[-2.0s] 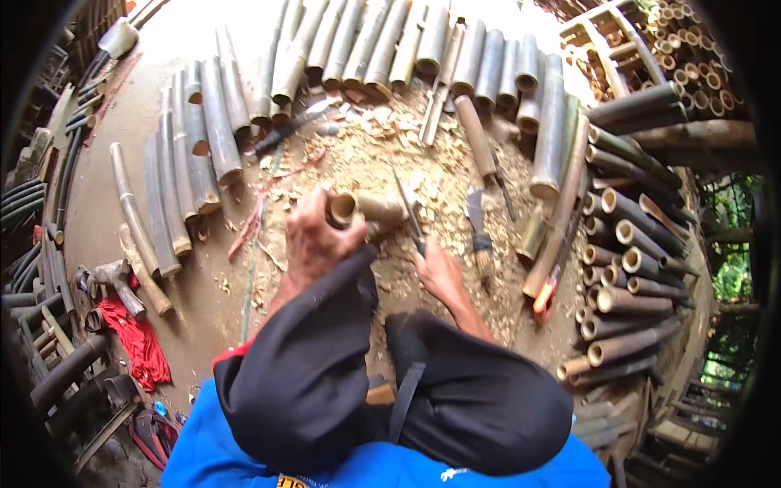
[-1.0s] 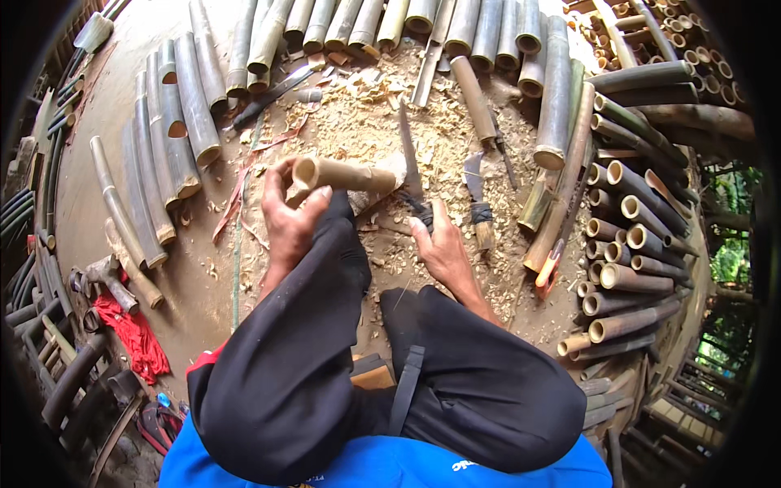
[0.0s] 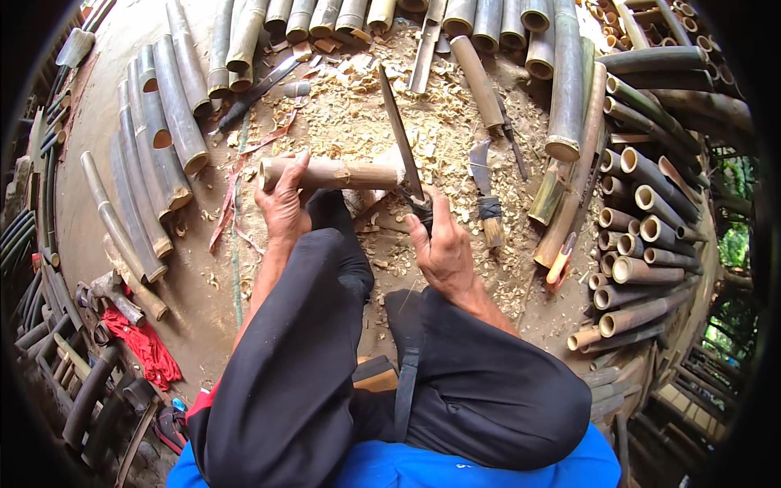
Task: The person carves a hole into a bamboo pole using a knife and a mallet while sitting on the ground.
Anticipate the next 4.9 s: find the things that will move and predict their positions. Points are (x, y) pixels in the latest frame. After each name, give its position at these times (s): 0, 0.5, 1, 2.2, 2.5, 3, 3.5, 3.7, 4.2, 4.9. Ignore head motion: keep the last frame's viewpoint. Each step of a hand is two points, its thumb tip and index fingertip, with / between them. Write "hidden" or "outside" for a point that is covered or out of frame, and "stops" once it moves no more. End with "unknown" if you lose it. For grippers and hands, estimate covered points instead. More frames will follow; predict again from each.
short tan bamboo tube: (331, 174) (340, 173) (350, 183) (342, 187) (332, 182) (335, 181) (347, 185) (345, 179) (346, 186) (351, 181)
long knife with black wrapped handle: (405, 156) (413, 170) (407, 183) (421, 166) (405, 148) (408, 139) (439, 159) (395, 164) (401, 159) (428, 169)
left hand: (301, 159)/(292, 155) (321, 161)/(307, 157) (335, 175)/(319, 162) (332, 185)/(311, 166) (324, 191)/(304, 166) (309, 185)/(294, 162) (322, 197)/(316, 170) (323, 193)/(319, 167) (321, 196)/(319, 180) (315, 206)/(318, 200)
right hand: (410, 215)/(426, 188) (408, 212)/(421, 197) (410, 219)/(423, 211) (404, 207)/(419, 192) (407, 206)/(420, 193) (409, 203)/(428, 195) (418, 214)/(432, 203) (404, 209)/(418, 203) (407, 208)/(420, 201) (416, 208)/(432, 194)

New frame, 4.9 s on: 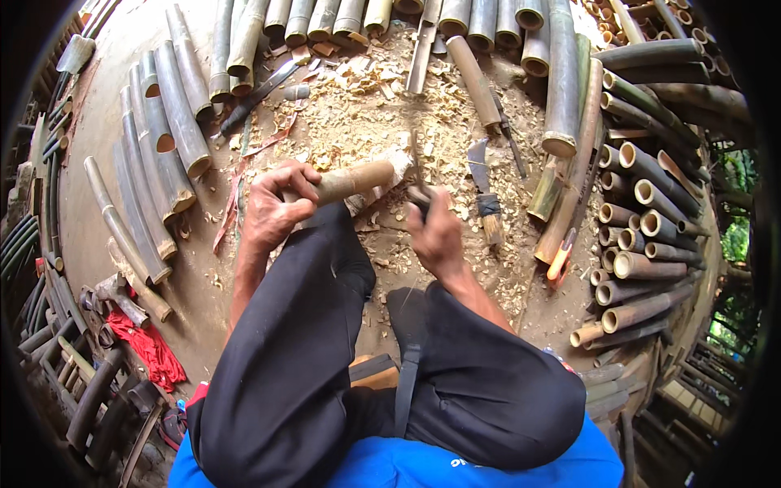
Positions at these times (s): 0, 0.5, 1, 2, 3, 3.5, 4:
short tan bamboo tube: (342, 183) (338, 183) (347, 185) (326, 121) (449, 100) stops
long knife with black wrapped handle: (417, 168) (423, 141) (432, 154) (437, 161) (429, 166) (518, 245) hidden
worn pale wooden block: (372, 192) (372, 192) (372, 192) (372, 192) (384, 189) (340, 226) (339, 194)
left hand: (309, 209)/(312, 203) (309, 188)/(303, 175) (318, 208)/(315, 198) (326, 175)/(323, 171) (360, 215)/(367, 197) (323, 278)/(315, 237) (306, 247)/(290, 203)
right hand: (408, 207)/(422, 192) (416, 205)/(430, 188) (414, 213)/(429, 196) (437, 195)/(458, 179) (419, 208)/(445, 193) (486, 278)/(504, 276) (444, 242)/(467, 207)

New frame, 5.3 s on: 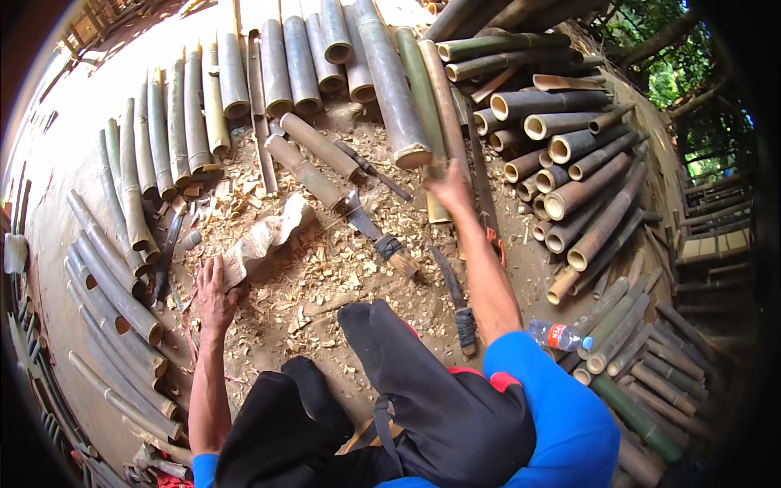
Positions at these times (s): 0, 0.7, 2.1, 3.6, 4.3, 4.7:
long green bamboo pole: (425, 116) (278, 221) (296, 269) (288, 241) stops
worn pale wooden block: (262, 240) (251, 251) stops
left hand: (233, 291)/(216, 256) (287, 232)/(280, 213) (299, 279)/(293, 271) outside (170, 280)/(162, 271) (178, 281)/(168, 281)
right hand: (422, 178)/(443, 164) (332, 361)/(315, 316) (343, 361)/(332, 336) (520, 457)/(536, 450) (284, 314)/(289, 307) (286, 318)/(293, 311)

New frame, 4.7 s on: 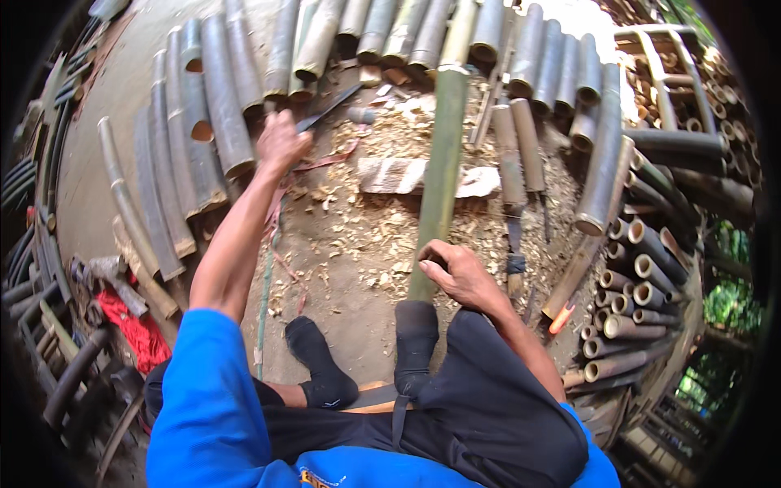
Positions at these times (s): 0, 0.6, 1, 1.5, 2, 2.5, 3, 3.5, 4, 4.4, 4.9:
short tan bamboo tube: (509, 157) (509, 157) (509, 157) (509, 157) (502, 143) (520, 167) (363, 264) (275, 254) (339, 276) (350, 281) (407, 339)
long green bamboo pole: (442, 183) (426, 173) (420, 172) (420, 172) (419, 171) (426, 176) (436, 202) stops
dark knife with black handle: (315, 118) (483, 201) (465, 216) (465, 216) (465, 216) (465, 216) (472, 211) (475, 226) (478, 242) (481, 258) (489, 258)
left hand: (301, 137)/(288, 128) (424, 270)/(414, 255) (418, 273)/(411, 279) (417, 273)/(411, 281) (414, 270)/(407, 283) (417, 267)/(401, 260) (352, 242)/(354, 234) (253, 231)/(261, 219) (303, 238)/(313, 230) (320, 238)/(339, 227) (436, 256)/(418, 224)
right hand: (422, 263)/(426, 259) (472, 228)/(487, 217) (496, 203)/(509, 201) (541, 171)/(531, 173) (500, 177)/(513, 170) (509, 192)/(505, 184) (471, 232)/(487, 225) (529, 359)/(532, 348) (524, 336)/(523, 329) (471, 295)/(461, 290) (453, 299)/(458, 263)

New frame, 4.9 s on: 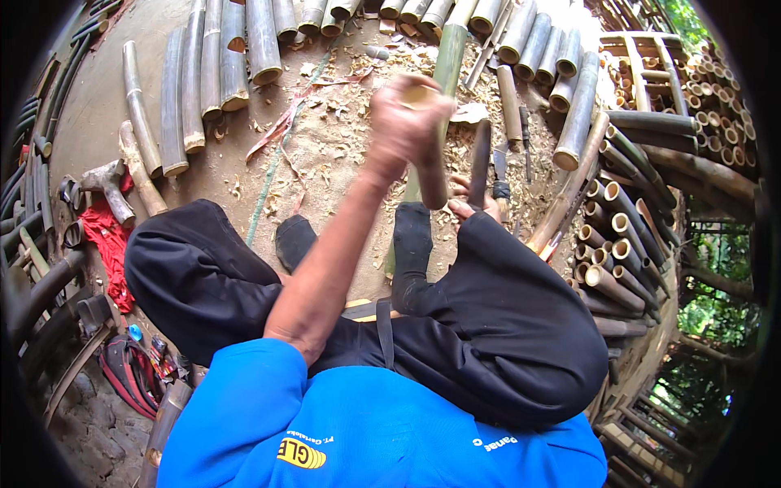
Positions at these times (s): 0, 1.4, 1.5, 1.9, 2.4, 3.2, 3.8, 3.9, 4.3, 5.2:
short tan bamboo tube: (426, 144) (466, 142) (466, 144) (476, 137) (453, 120) (461, 148) (285, 132) stops
dark knife with black handle: (480, 171) (472, 139) (471, 138) hidden hidden (445, 193) (485, 155) (433, 156) (368, 105) hidden
left hand: (447, 104)/(431, 89) (524, 184)/(526, 154) (521, 183)/(523, 154) (498, 159)/(494, 133) (483, 143)/(476, 120) (510, 175)/(509, 150) (410, 159)/(406, 110) (439, 180)/(443, 140) (378, 139)/(370, 147) (202, 124)/(186, 133)
right hand: (448, 200)/(451, 177) (466, 159)/(463, 153) (465, 160)/(462, 154) (508, 260)/(501, 253) (502, 276)/(497, 273) (503, 201)/(501, 198) (468, 153)/(463, 152) (449, 136)/(440, 134) (501, 197)/(500, 191) (402, 221)/(391, 227)

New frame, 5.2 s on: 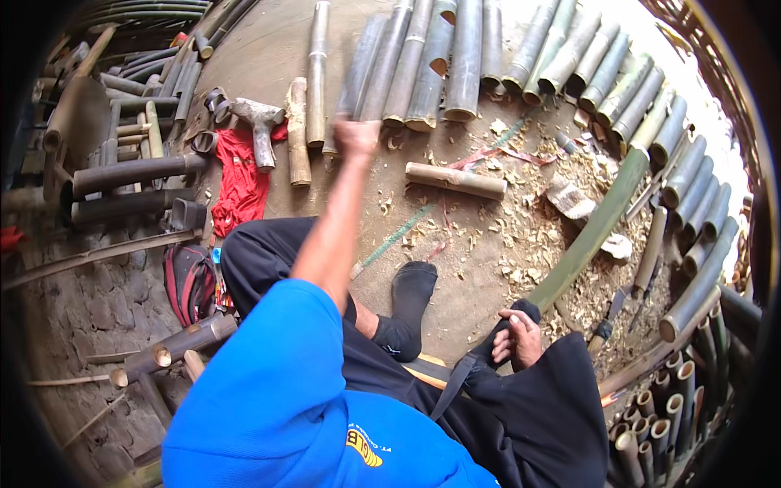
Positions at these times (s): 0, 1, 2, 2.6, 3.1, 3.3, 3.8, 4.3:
dark knife with black handle: hidden (457, 181) (567, 233) (567, 236) (562, 234) (561, 234) (568, 240) (572, 243)
frayed wooden club mallet: (298, 132) (530, 203) (606, 330) (648, 298) (615, 254) (718, 275) (745, 288) (744, 323)
left hand: (387, 127)/(368, 126) (463, 226)/(456, 234) (560, 226)/(539, 209) (557, 229)/(540, 209) (548, 228)/(531, 209) (550, 229)/(531, 208) (548, 231)/(532, 209) (555, 237)/(540, 211)
right hand: (517, 316)/(504, 314) (517, 226)/(496, 208) (578, 357)/(589, 347) (615, 341)/(642, 314) (616, 313)/(633, 296) (689, 278)/(708, 267) (694, 275)/(710, 253) (726, 307)/(735, 291)

